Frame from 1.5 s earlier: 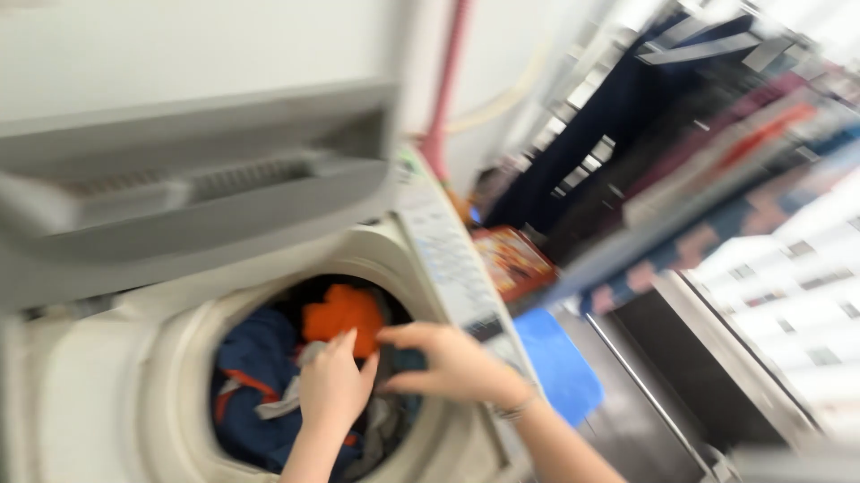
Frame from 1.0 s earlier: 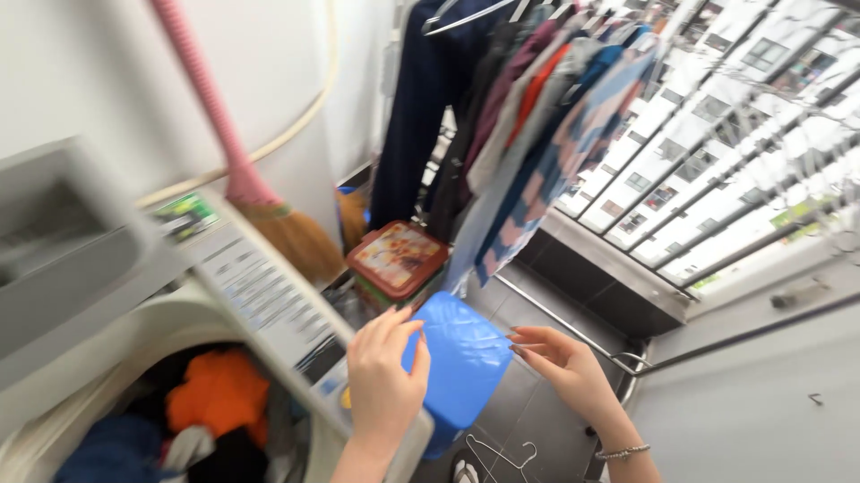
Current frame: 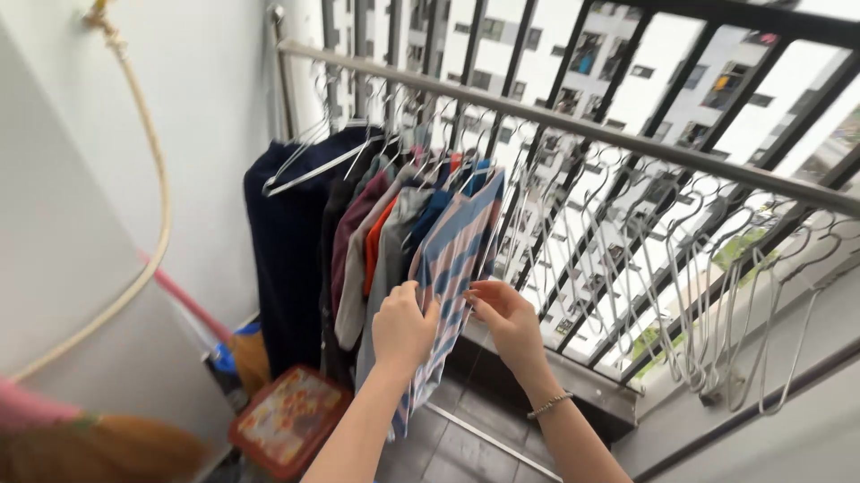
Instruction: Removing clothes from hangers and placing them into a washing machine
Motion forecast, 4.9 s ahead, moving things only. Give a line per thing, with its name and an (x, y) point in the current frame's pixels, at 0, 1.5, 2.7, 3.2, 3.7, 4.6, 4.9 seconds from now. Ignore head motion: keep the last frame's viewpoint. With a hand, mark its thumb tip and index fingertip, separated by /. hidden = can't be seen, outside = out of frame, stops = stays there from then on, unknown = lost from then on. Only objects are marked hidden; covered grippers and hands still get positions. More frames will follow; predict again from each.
pink and blue striped shirt: (450, 275) (454, 345) (473, 438) (446, 464) (411, 451) (381, 438) (413, 406)
metal wire hanger: (486, 172) (474, 189) (465, 350) (414, 401) (407, 416) (448, 325) (471, 286)
left hand: (434, 302)/(417, 292) (456, 265)/(454, 271) (381, 335)/(383, 329) (282, 392)/(289, 403) (251, 366)/(263, 377) (351, 359)/(318, 388) (379, 329)/(351, 354)
right hand: (471, 302)/(470, 285) (462, 198)/(467, 202) (516, 418)/(513, 431) (478, 452)/(479, 474) (407, 410)/(432, 451) (464, 275)/(451, 311) (471, 223)/(471, 261)

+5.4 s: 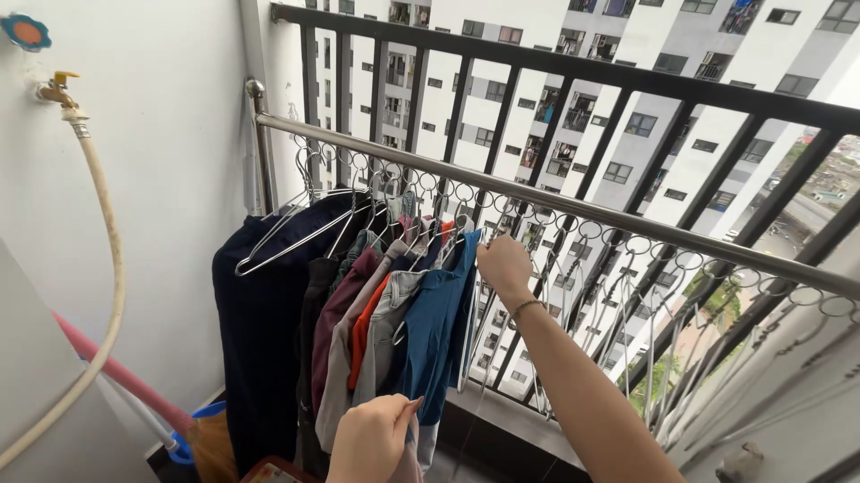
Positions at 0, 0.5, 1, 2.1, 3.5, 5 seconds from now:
pink and blue striped shirt: (408, 459) (412, 430) (388, 479) outside hidden hidden
metal wire hanger: (486, 295) (498, 301) (500, 323) stops
left hand: (417, 401)/(396, 433) (417, 381)/(406, 407) (403, 373)/(396, 398) outside unknown
right hand: (481, 246)/(492, 264) (486, 255)/(496, 269) (485, 404)/(480, 400) outside outside outside

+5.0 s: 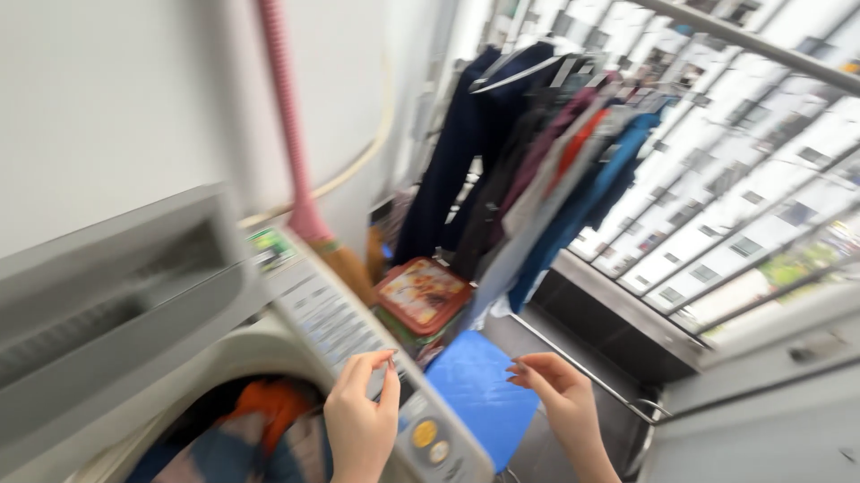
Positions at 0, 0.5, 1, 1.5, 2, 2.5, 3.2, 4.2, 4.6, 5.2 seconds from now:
teal shirt: (585, 201) (585, 201) (585, 201) (578, 206) (579, 232) (583, 225) (621, 267) (604, 318) (584, 308) (593, 306)
metal wire hanger: (656, 102) (656, 102) (656, 102) (656, 102) (652, 118) (659, 114) (699, 188) (675, 247) (696, 249) (710, 251)
left hand: (388, 369)/(394, 358) (604, 276)/(604, 272) (667, 157)/(647, 149) (640, 150)/(631, 163) (676, 145)/(668, 159) (687, 146)/(678, 162) (701, 174)/(686, 156) (700, 229)/(686, 237) (645, 211)/(640, 217) (658, 200)/(646, 219)
right hand: (522, 369)/(517, 364) (683, 276)/(674, 273) (720, 199)/(711, 198) (720, 154)/(713, 147) (678, 109)/(681, 115) (680, 109)/(678, 109) (743, 197)/(739, 197) (726, 245)/(754, 260) (756, 245)/(753, 261) (759, 241)/(758, 259)

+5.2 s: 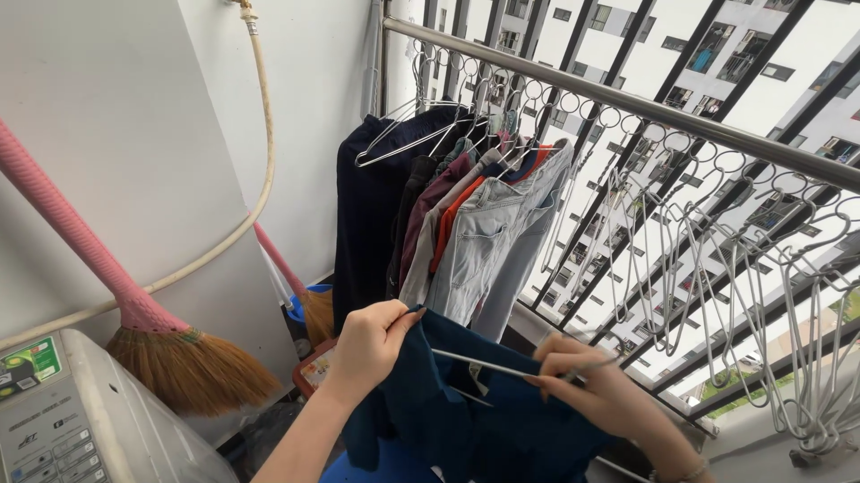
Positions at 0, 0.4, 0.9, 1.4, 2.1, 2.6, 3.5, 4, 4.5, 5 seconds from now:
teal shirt: (477, 409) (456, 407) (481, 405) (493, 395) (465, 373) (469, 325) (478, 286) (431, 326) (395, 352) (376, 428)
metal wire hanger: (517, 373) (523, 361) (548, 362) (547, 322) (556, 247) (554, 230) (566, 194) (556, 200) hidden hidden
left hand: (418, 313)/(399, 339) (395, 314)/(376, 339) (404, 330)/(408, 345) (426, 338)/(409, 362) (473, 332)/(443, 347) (472, 302)/(448, 317) (471, 279)/(452, 292) (457, 263)/(433, 283) (418, 295)/(410, 276) outside
right hand: (538, 375)/(546, 400) (557, 354)/(555, 382) (584, 351)/(581, 383) (609, 319)/(603, 353) (573, 244)/(575, 264) (561, 197)/(561, 198) (561, 167)/(550, 171) (532, 261)/(530, 232) (398, 355)/(404, 332) (430, 328)/(427, 319)

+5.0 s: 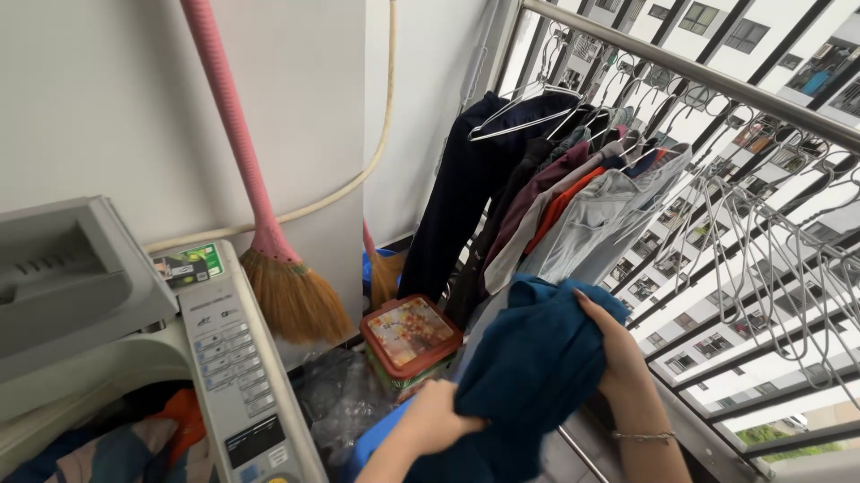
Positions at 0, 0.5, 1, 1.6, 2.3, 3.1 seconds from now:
teal shirt: (531, 369) (389, 438) (264, 437) outside outside hidden
left hand: (484, 423)/(475, 420) (474, 412)/(453, 416) outside/(270, 395) outside (180, 437)/(191, 432) (607, 233)/(586, 218)

